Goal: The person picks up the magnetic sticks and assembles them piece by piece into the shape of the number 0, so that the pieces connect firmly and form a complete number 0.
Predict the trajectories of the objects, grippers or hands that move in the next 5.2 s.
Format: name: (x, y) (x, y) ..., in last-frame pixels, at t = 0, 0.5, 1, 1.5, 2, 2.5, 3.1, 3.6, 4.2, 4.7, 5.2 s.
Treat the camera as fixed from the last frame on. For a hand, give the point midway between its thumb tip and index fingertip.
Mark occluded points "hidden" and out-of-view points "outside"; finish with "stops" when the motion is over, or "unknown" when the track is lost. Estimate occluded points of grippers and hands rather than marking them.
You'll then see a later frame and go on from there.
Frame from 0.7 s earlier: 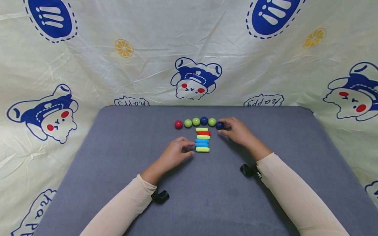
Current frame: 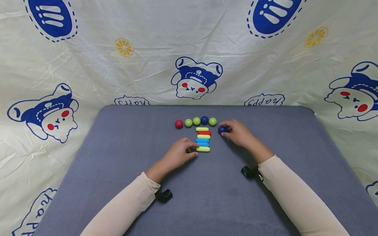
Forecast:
dark blue magnetic ball: (222, 130) (222, 137) (221, 143) (219, 148) (215, 152) (212, 153) stops
left hand: (205, 150) (206, 151) (207, 151) (206, 151) (204, 153) (203, 152) (204, 152) (204, 151) (195, 138) (184, 126) (184, 123)
right hand: (227, 129) (226, 136) (226, 143) (224, 147) (220, 150) stops

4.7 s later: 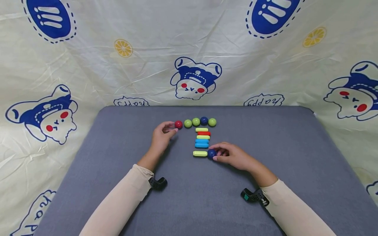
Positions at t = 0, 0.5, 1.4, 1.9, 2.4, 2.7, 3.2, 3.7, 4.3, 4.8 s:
red magnetic ball: (178, 125) (178, 125) (179, 129) (180, 136) (181, 143) (182, 147) (185, 151) (188, 153) stops
left hand: (183, 126) (184, 123) (187, 129) (187, 136) (188, 142) (190, 145) (193, 150) (196, 151) (196, 152) (199, 144)

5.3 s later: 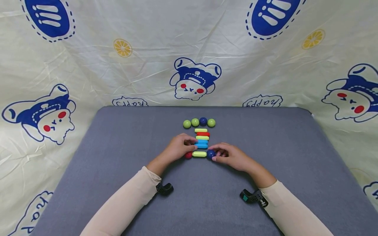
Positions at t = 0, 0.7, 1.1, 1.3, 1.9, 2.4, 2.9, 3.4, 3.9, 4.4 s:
light blue magnetic stick: (201, 146) (202, 146) (201, 147) (198, 146) (182, 145) (176, 151) (177, 156) (181, 159) (187, 162) (188, 164)
left hand: (204, 144) (205, 146) (205, 146) (202, 145) (186, 145) (180, 150) (180, 155) (186, 159) (194, 156) (195, 151)

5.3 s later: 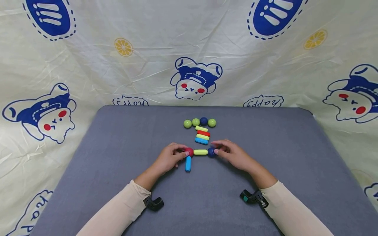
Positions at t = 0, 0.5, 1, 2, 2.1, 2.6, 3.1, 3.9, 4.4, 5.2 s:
green magnetic ball: (212, 123) (212, 123) (212, 123) (213, 123) (213, 123) (212, 128) (208, 141) (194, 170) (187, 175) (188, 176)
right hand: (219, 147) (224, 135) (222, 124) (219, 122) (220, 122) (218, 127) (214, 140) (200, 169) (195, 173) (194, 174)

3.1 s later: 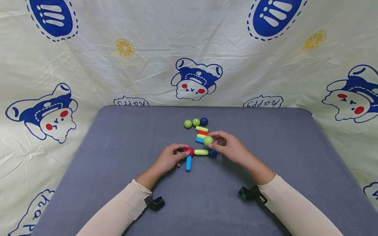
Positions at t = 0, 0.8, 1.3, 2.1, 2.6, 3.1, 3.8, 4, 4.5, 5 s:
green magnetic ball: (209, 141) (194, 169) (188, 174) stops
right hand: (215, 140) (201, 169) (195, 173) (195, 173) (195, 173) (195, 173) (209, 149) (213, 143) stops

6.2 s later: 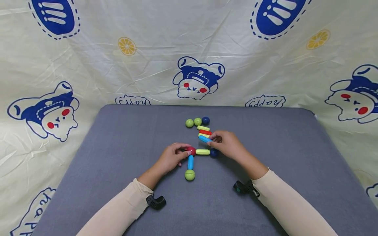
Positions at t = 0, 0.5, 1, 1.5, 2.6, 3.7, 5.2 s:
dark blue magnetic ball: (214, 153) (214, 151) (214, 148) stops
yellow magnetic stick: (203, 152) (201, 150) (203, 147) stops
light blue magnetic stick: (191, 163) (190, 161) (191, 157) stops
green magnetic ball: (190, 175) (189, 173) (190, 169) stops
light blue magnetic stick: (206, 140) (206, 154) (203, 167) (199, 180) (194, 180) (191, 180) (191, 180)
left hand: (197, 149) (197, 148) (198, 144) (199, 143) (198, 143) (199, 143) (194, 129)
right hand: (215, 142) (212, 154) (210, 168) (205, 179) (198, 180) (203, 166) (219, 144)

